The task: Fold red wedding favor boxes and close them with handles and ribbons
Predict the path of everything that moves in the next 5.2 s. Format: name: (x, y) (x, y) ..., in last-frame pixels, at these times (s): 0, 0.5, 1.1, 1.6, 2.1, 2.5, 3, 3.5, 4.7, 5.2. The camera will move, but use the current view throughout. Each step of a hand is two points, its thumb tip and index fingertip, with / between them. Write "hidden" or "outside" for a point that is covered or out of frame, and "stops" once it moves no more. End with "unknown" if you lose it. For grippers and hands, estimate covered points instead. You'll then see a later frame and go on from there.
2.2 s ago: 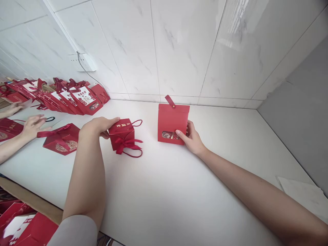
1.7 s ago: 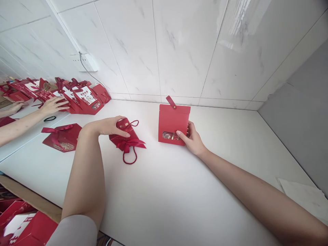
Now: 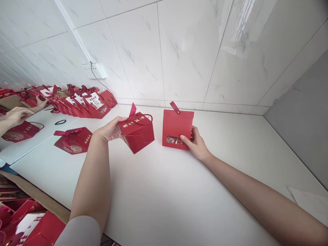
red window favor box with strap loop: (177, 128) (178, 129) (177, 128) (177, 128) (174, 132) (174, 134) (174, 132) (175, 124) (175, 123) (170, 122)
small red ribbon box with cord handles: (137, 133) (136, 132) (126, 131) stops
left hand: (129, 117)/(136, 126) (134, 122)/(135, 126) (163, 118)/(162, 112) (168, 128)/(170, 124) (165, 127)/(161, 116) (166, 129)/(160, 120) (168, 132)/(157, 115) (169, 128)/(164, 115) (166, 126)/(165, 117) (157, 122)/(167, 120)
right hand: (182, 135)/(185, 126) (182, 136)/(185, 126) (184, 133)/(186, 123) (184, 133)/(185, 122) (180, 139)/(181, 127) (179, 140)/(180, 129) (179, 140)/(181, 129) (182, 137)/(185, 122) (181, 137)/(185, 123) (179, 145)/(181, 124)

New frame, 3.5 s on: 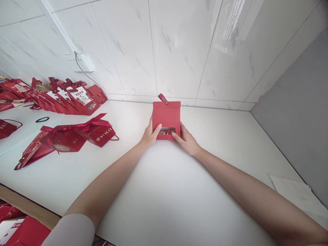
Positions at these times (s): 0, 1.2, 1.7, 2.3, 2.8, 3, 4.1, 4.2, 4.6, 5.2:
left hand: (161, 125)/(156, 111) (158, 123)/(157, 114) (149, 118)/(159, 117) (157, 126)/(158, 117) unknown
right hand: (173, 133)/(177, 118) (173, 133)/(176, 120) (170, 141)/(173, 121) (168, 143)/(174, 127) (171, 137)/(176, 130) (172, 136)/(178, 124) (172, 135)/(178, 118) (170, 136)/(180, 118) (168, 139)/(186, 117) (178, 129)/(184, 116)

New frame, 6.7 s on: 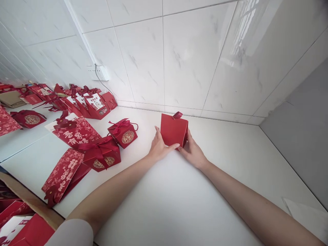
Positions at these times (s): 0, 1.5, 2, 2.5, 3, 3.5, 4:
red window favor box with strap loop: (174, 131) (175, 134) (182, 129) (187, 133) (183, 133) (181, 121) (179, 132)
left hand: (177, 144)/(155, 126) (171, 136)/(172, 124) (171, 142)/(170, 123) (174, 139)/(175, 126) (167, 134)/(171, 127) (176, 140)/(169, 123) (164, 131)/(165, 124)
right hand: (178, 146)/(189, 126) (178, 146)/(180, 129) (190, 134)/(180, 132) unknown

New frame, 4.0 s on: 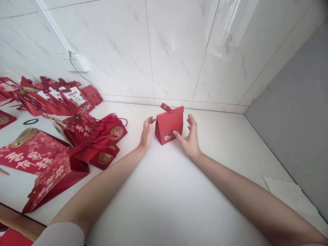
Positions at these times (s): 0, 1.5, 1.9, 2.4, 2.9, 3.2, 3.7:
red window favor box with strap loop: (169, 125) (166, 134) (166, 135) (166, 135) (165, 136) stops
left hand: (154, 125)/(154, 118) (157, 130)/(152, 115) (155, 122)/(156, 120) (163, 122)/(164, 121) (164, 123)/(156, 111) (166, 123)/(162, 125) (166, 122)/(164, 122)
right hand: (174, 132)/(186, 116) (177, 135)/(183, 117) stops

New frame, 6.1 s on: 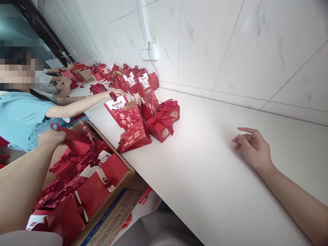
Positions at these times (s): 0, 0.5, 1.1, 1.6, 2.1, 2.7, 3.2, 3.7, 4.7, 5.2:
square red favor box with ribbon bow: (160, 127) (160, 127) (160, 127) (162, 126) (216, 130) (223, 145) (225, 153) (223, 153) (219, 151) (220, 151)
right hand: (239, 136)/(238, 130) (237, 134)/(236, 129) (236, 133)/(233, 129) (232, 133)/(228, 129) (242, 128)/(234, 124) (245, 127)/(241, 134) (252, 145)/(256, 151) (238, 141)/(253, 145) (250, 141)/(249, 154) (246, 126)/(252, 149)

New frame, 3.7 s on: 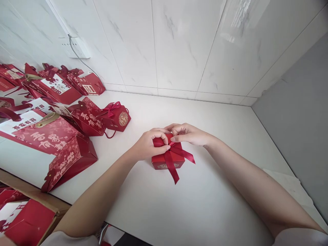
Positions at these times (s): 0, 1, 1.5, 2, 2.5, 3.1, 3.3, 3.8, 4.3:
small red ribbon box with cord handles: (118, 117) (118, 117) (118, 117) (118, 117) (118, 117) (118, 117) (118, 118) (159, 119) (164, 120)
left hand: (170, 148)/(168, 148) (162, 136)/(160, 148) (168, 149)/(156, 151) (170, 145)/(165, 141) (167, 145)/(164, 145) (133, 114)/(123, 107) (127, 118)/(100, 106) (140, 119)/(131, 109) (155, 134)/(155, 129)
right hand: (171, 140)/(183, 140) (175, 140)/(180, 150) (170, 127)/(182, 145) (170, 132)/(180, 142) (172, 134)/(174, 143) (176, 121)/(172, 131) (175, 122)/(173, 130) (176, 122)/(175, 126) (175, 122)/(176, 120)

